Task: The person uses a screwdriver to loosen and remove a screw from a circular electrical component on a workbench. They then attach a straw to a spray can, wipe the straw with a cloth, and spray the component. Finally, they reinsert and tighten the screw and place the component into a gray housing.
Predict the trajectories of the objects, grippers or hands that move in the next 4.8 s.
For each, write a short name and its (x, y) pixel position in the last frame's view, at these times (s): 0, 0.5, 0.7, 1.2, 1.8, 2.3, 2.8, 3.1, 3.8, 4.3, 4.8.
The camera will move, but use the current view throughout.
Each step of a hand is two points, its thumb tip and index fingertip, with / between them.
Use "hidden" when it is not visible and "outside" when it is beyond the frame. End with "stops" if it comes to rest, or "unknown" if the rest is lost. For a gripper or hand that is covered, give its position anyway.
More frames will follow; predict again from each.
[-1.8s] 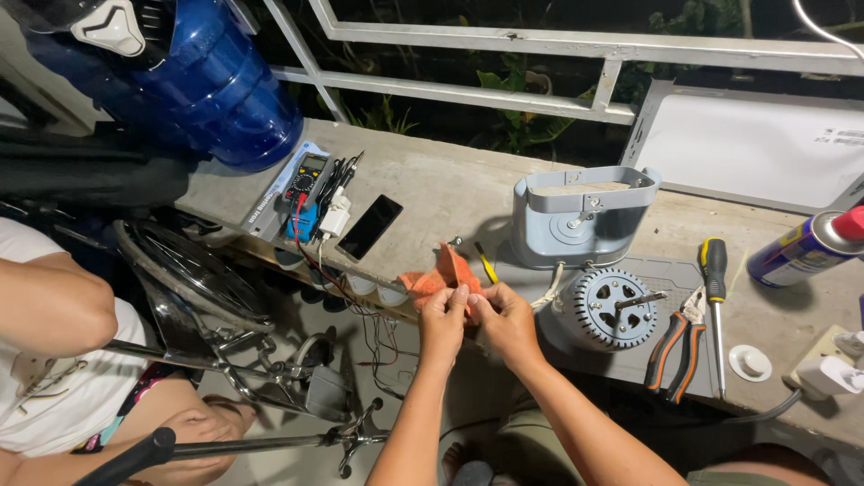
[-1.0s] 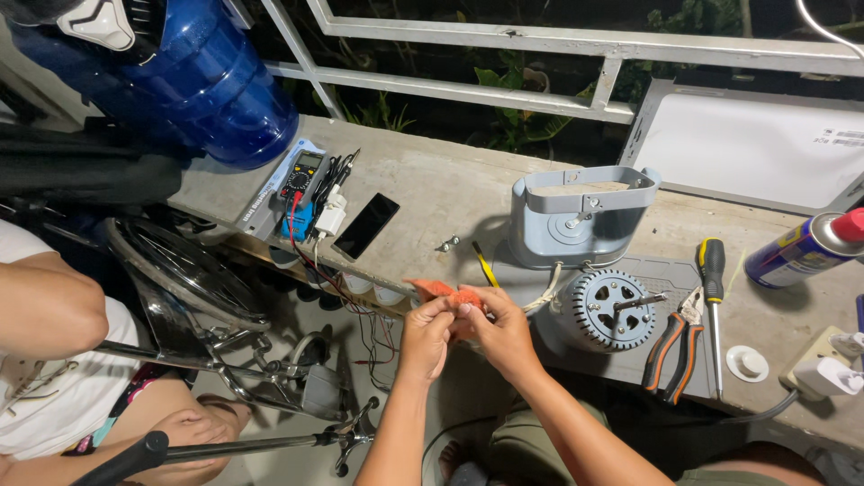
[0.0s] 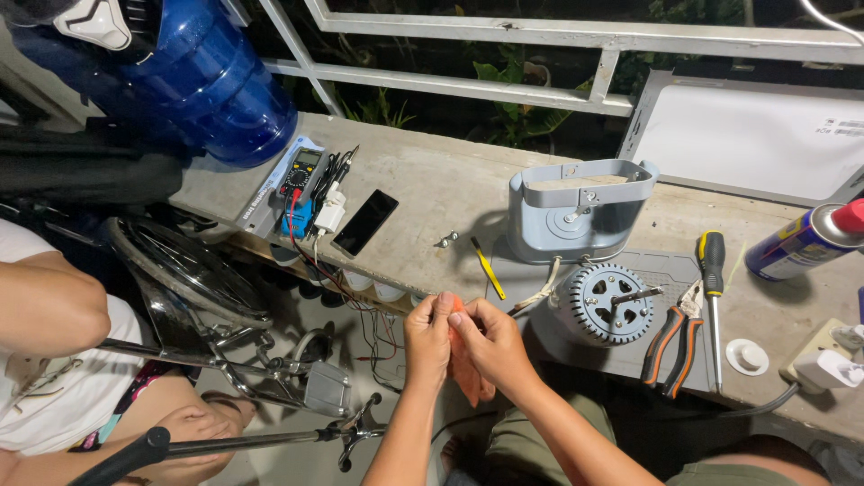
orange cloth: (466, 362) (459, 348) (462, 347) (450, 328) (476, 319) (466, 326) (468, 316) (451, 321) (420, 274) (407, 261) (407, 261)
yellow craft knife: (489, 270) (489, 270) (489, 270) (489, 270) (485, 243) (409, 236) (381, 266) stops
left hand: (448, 293)/(461, 309) (456, 299)/(460, 310) (451, 299)/(454, 302) (451, 262)/(449, 272) (487, 258)/(479, 265) (406, 248)/(402, 252) (456, 282)/(461, 264) (448, 285)/(447, 294) (416, 223)/(404, 202) (445, 243)/(438, 230) (512, 302)/(512, 281)
right hand: (455, 315)/(457, 323) (464, 305)/(464, 319) (464, 307)/(458, 302) (454, 320)/(455, 325) (493, 296)/(487, 287) (480, 300)/(479, 309) (479, 277)/(471, 267) (456, 273)/(455, 277) (450, 296)/(445, 297) (473, 304)/(455, 298) (612, 371)/(599, 360)

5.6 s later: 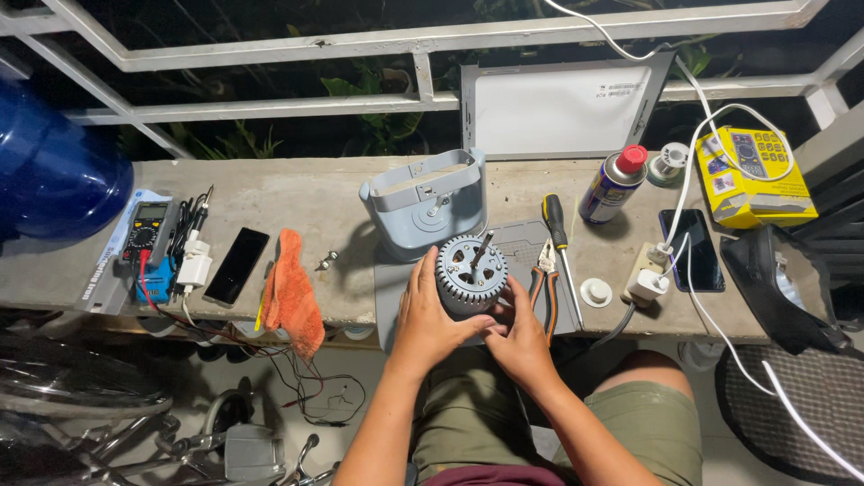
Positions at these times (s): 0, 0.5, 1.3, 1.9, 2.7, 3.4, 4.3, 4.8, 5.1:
round gray fan motor: (471, 274) (472, 278) (385, 261) (485, 272) (514, 271) (518, 273) (497, 287) stops
gray housing with bracket: (425, 204) (425, 204) (425, 204) (425, 204) (430, 199) (445, 171) (458, 191) (461, 199) (461, 199)
left hand: (494, 326)/(433, 247) (499, 316)/(439, 247) (360, 281)/(326, 235) (510, 318)/(443, 237) (385, 184)/(383, 176) (397, 142)/(392, 149) (420, 186)/(409, 182) (413, 219)/(390, 191) (367, 243)/(368, 230)
right hand: (482, 327)/(509, 279) (480, 336)/(507, 284) (491, 332)/(493, 304) (534, 258)/(490, 249) (535, 266)/(499, 271) (540, 259)/(505, 272) (532, 262)/(499, 286) (523, 256)/(493, 279) (514, 258)/(487, 276)

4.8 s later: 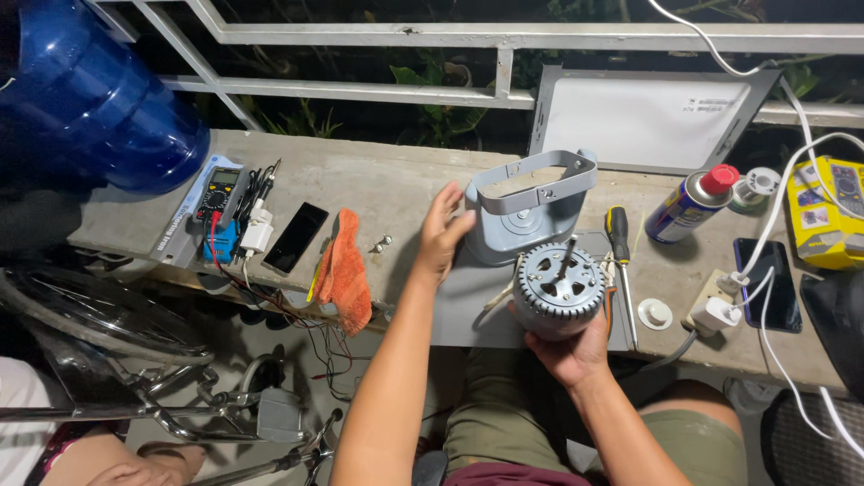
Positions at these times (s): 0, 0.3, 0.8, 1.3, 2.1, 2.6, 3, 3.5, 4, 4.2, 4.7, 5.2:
round gray fan motor: (558, 289) (558, 290) (559, 288) (549, 286) (532, 282) (538, 288) (555, 297) (574, 300) (574, 300) (574, 300) (568, 294) (565, 292)
left hand: (476, 213)/(454, 183) (420, 232)/(423, 219) (439, 225)/(454, 214) (433, 231)/(445, 223) (474, 256)/(483, 252) (490, 257)/(496, 256) (549, 263)/(544, 252) (564, 266)/(565, 247) (572, 270)/(569, 247) (572, 268)/(569, 246) (545, 256)/(558, 240) (547, 255)/(559, 238)
right hand: (589, 264)/(551, 284) (579, 265)/(546, 279) (601, 279)/(549, 275) (558, 275)/(530, 267) (588, 264)/(546, 281) (583, 266)/(558, 282) (583, 280)/(565, 269) (595, 270)/(589, 259) (588, 272)/(581, 265) (588, 268)/(579, 263) (586, 285)/(580, 283) (586, 285)/(587, 293)

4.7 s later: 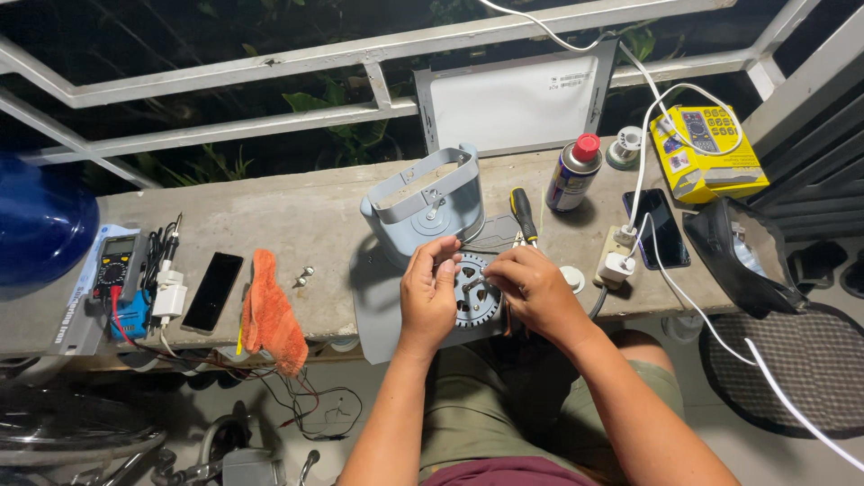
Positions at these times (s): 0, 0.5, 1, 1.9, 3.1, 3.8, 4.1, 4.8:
right hand: (493, 276)/(487, 276) (494, 276)/(496, 284) (494, 278)/(496, 282) (488, 277)/(487, 280) (487, 284)/(488, 283) (485, 284)/(487, 281) (486, 272)/(497, 278) (543, 233)/(543, 225)

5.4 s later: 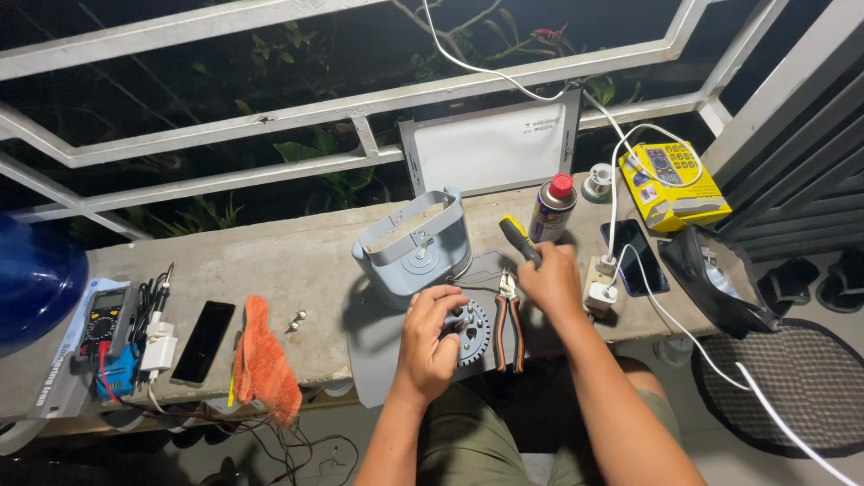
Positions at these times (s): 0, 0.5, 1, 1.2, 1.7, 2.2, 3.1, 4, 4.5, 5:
yellow and black screwdriver: (529, 251) (557, 263) (542, 269) (540, 269) (522, 286) (523, 279) (514, 284) (527, 288) (504, 291) (504, 283)
left hand: (451, 334)/(467, 302) (475, 326)/(471, 312) (470, 324)/(469, 319) stops
right hand: (530, 265)/(535, 252) (548, 280)/(567, 244) (524, 289)/(618, 230) (521, 288)/(612, 227) (490, 304)/(534, 232) (488, 300)/(484, 255) (483, 305)/(478, 299) (485, 305)/(491, 301) (480, 307)/(473, 304) (478, 301)/(470, 298)

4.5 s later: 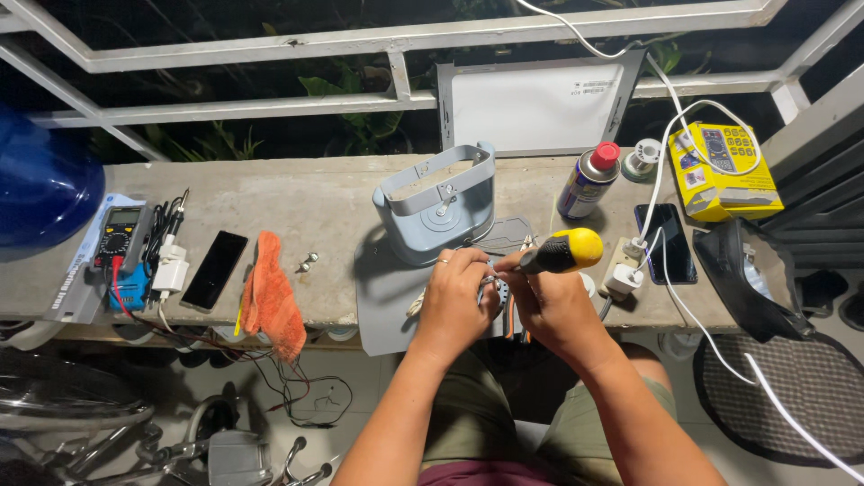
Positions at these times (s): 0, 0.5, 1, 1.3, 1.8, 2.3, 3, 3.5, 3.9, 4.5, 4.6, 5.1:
round gray fan motor: (486, 288) (489, 286) (489, 281) (491, 281) (479, 285) (473, 283) (470, 292) stops
yellow and black screwdriver: (537, 259) (538, 251) (547, 242) (550, 246) (547, 239) (551, 231) (553, 242) (553, 249) (555, 240) (540, 243) stops
left hand: (492, 285)/(489, 281) (492, 284)/(489, 281) (482, 295)/(491, 268) (480, 289)/(487, 266) (507, 295)/(467, 256) (508, 312)/(447, 250) (505, 321)/(450, 264) (503, 322)/(457, 275) (503, 323)/(454, 274) (503, 329)/(443, 268) (504, 337)/(440, 267) (481, 340)/(437, 267)
right hand: (504, 273)/(497, 269) (502, 267)/(495, 262) (509, 262)/(505, 255) (510, 262)/(505, 255) (510, 256)/(505, 252) (514, 246)/(509, 246) (564, 259)/(544, 248) (569, 263)/(561, 249) (548, 256)/(564, 234) (539, 274)/(540, 248) (529, 291)/(523, 262) (502, 331)/(511, 282)

